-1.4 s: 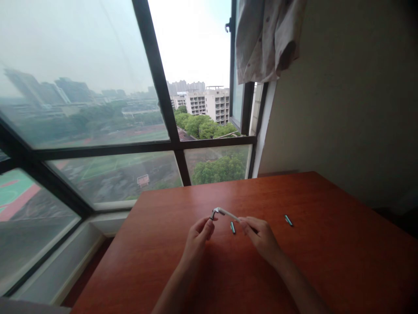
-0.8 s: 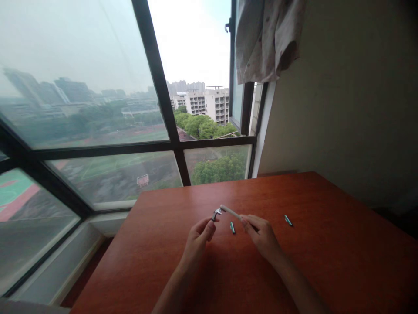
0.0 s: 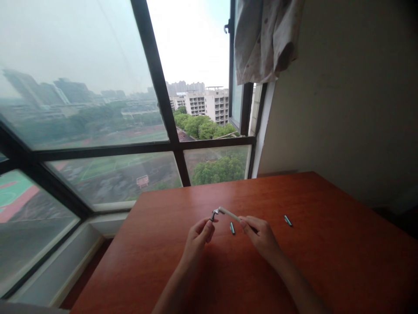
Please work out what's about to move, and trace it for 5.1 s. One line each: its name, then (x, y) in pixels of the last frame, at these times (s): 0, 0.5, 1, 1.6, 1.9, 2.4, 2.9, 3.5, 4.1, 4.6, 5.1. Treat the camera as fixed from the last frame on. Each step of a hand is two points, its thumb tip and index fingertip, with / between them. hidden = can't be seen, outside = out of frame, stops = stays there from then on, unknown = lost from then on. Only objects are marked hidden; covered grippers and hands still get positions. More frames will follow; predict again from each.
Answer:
right hand: (241, 222)/(236, 225) (241, 221)/(237, 228) (240, 223)/(239, 237) (241, 222)/(236, 226) (240, 224)/(235, 227) (239, 225)/(235, 230) (242, 221)/(236, 223) stops

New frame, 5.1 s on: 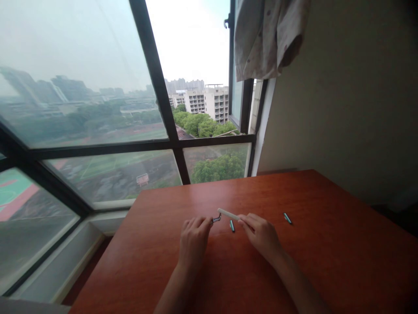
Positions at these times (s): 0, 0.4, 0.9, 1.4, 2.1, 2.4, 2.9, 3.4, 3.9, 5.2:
right hand: (241, 221)/(237, 221) (240, 223)/(236, 222) (241, 221)/(237, 220) (242, 221)/(237, 220) (241, 222)/(237, 221) (239, 224)/(235, 224) (239, 223)/(236, 223) (239, 224)/(236, 224) (242, 220)/(238, 220) (238, 222)/(229, 230)

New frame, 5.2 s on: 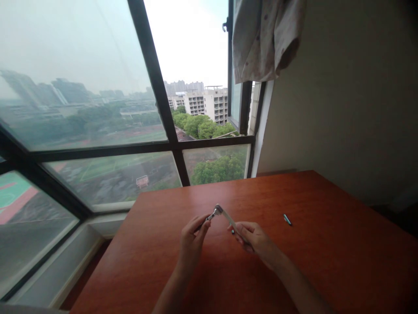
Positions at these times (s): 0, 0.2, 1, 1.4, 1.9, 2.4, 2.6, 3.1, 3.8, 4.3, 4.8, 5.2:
left hand: (211, 223)/(213, 217) (210, 222)/(212, 218) (211, 224)/(213, 220) (205, 221)/(208, 216) (211, 223)/(213, 219) (208, 221)/(210, 218) (215, 225)/(216, 222) (210, 223)/(212, 218) (207, 219)/(208, 217) (208, 222)/(211, 228) (208, 221)/(211, 221) (207, 222)/(210, 220)
right hand: (238, 224)/(229, 232) (238, 225)/(229, 233) (237, 225)/(228, 233) (236, 226)/(227, 233) (237, 224)/(228, 231) (237, 224)/(228, 230) (238, 223)/(229, 230) (237, 225)/(227, 232) (235, 226)/(229, 229) (238, 224)/(233, 225) stops

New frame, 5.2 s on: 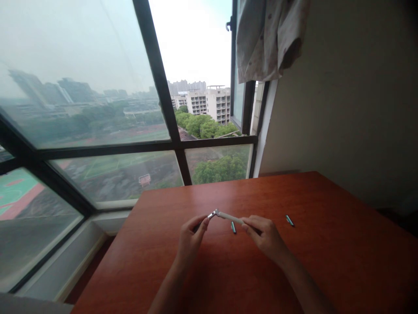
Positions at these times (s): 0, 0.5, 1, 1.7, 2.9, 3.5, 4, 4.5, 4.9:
left hand: (209, 221)/(211, 219) (209, 221)/(212, 218) (209, 221)/(211, 218) (213, 224)/(215, 221) (212, 223)/(214, 221) (213, 224)/(216, 222) (210, 221)/(213, 221) (209, 220)/(211, 229) (210, 221)/(211, 230)

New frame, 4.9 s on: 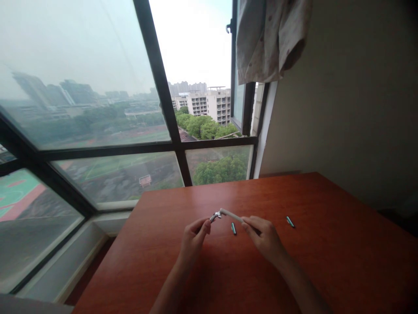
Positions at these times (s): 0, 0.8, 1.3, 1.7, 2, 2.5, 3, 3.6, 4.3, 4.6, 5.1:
pale toothbrush with dark bristles: (240, 220) (239, 222) (240, 221) (237, 222) (235, 226) (235, 227) (234, 227) (232, 228) (232, 227) (234, 222) (234, 221)
left hand: (210, 222)/(211, 231) (213, 224)/(215, 221) (213, 225)/(216, 223) (214, 226)/(216, 223) (212, 225)/(215, 221) (212, 224)/(215, 221) (210, 223)/(212, 218) (208, 222)/(209, 217) (206, 220)/(208, 217) (210, 220)/(211, 227) (212, 221)/(214, 222)
right hand: (244, 224)/(238, 225) (242, 226)/(237, 228) (243, 225)/(238, 225) (240, 226)/(234, 235) (240, 227)/(231, 234) (239, 227)/(230, 235) (238, 228)/(229, 237) (237, 229)/(228, 237) (238, 228)/(229, 235) (238, 227)/(233, 226) (240, 227)/(235, 223)

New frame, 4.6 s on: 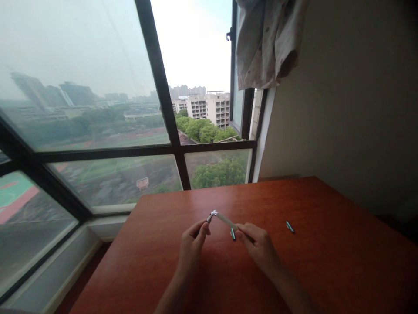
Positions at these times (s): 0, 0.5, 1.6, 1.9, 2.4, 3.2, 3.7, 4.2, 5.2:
silver and black razor handle: (209, 220) (210, 220) (212, 223) (210, 223) (215, 227) stops
left hand: (209, 225)/(210, 233) (211, 226)/(213, 227) (213, 228)/(214, 225) (210, 227)/(212, 224) (211, 232)/(215, 226) (211, 231)/(213, 226) (211, 230)/(214, 227) (212, 228)/(213, 223) (215, 231)/(217, 227)
right hand: (238, 232)/(232, 231) (240, 233)/(234, 228) (241, 229)/(235, 233) (241, 231)/(236, 237) (243, 230)/(239, 230) (242, 233)/(238, 234) (243, 230)/(239, 231) (239, 229)/(233, 239) (238, 230)/(231, 241)

